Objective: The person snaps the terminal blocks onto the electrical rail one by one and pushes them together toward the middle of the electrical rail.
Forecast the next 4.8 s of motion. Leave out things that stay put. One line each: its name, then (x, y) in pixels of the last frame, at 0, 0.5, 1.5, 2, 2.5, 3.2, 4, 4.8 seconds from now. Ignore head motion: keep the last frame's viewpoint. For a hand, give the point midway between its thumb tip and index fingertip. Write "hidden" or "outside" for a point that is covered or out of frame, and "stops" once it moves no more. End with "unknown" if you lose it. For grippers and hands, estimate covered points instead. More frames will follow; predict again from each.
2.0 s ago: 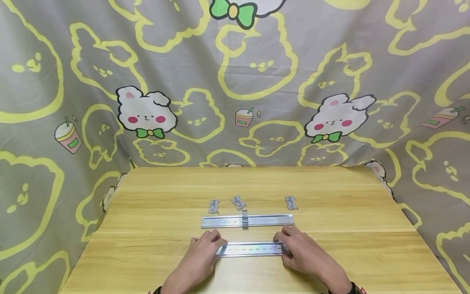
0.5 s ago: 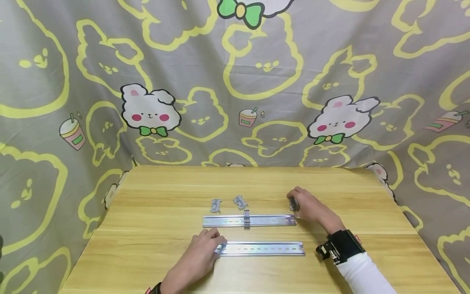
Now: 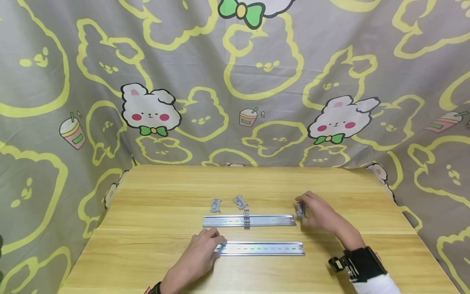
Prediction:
gray terminal block: (300, 210) (306, 236) (304, 242) (304, 242) (302, 242) (278, 243) (254, 244) (248, 243)
right hand: (302, 212) (308, 239) (305, 247) (306, 246) (304, 247) (279, 248) (254, 248) (249, 246)

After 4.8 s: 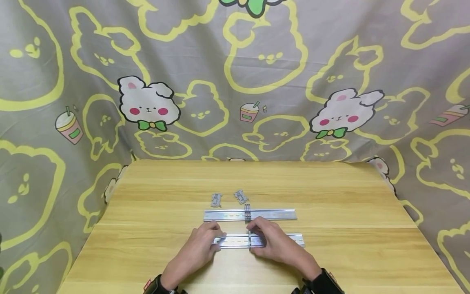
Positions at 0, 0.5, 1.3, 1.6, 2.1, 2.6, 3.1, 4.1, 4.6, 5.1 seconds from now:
gray terminal block: (216, 199) (216, 199) (216, 199) (214, 197) (216, 195) (241, 205) (271, 222) (307, 238) (307, 239) (301, 239)
right hand: (250, 242) (242, 212) (214, 201) (213, 204) (214, 199) (237, 208) (269, 227) (311, 243) (309, 243) (304, 242)

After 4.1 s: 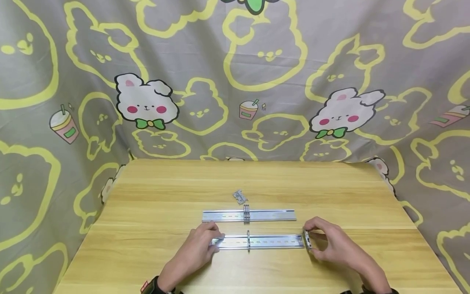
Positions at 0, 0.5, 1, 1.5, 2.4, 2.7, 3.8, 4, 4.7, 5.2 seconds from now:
gray terminal block: (306, 239) (306, 240) (300, 240) (290, 239) (271, 240) (264, 240) (253, 241) stops
right hand: (310, 244) (308, 244) (303, 243) (292, 244) (272, 245) (265, 244) (253, 244) (256, 240) (249, 196) (240, 196)

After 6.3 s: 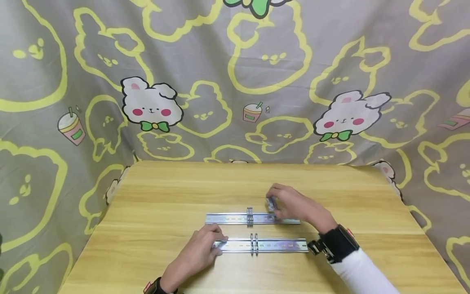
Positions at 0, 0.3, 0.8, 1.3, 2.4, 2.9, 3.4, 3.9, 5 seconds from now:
gray terminal block: (272, 204) (288, 215) (307, 236) (310, 241) (304, 243) (290, 243) (286, 243) (270, 243) (257, 243)
right hand: (271, 206) (287, 217) (308, 237) (312, 244) (305, 247) (291, 247) (287, 247) (270, 247) (257, 247)

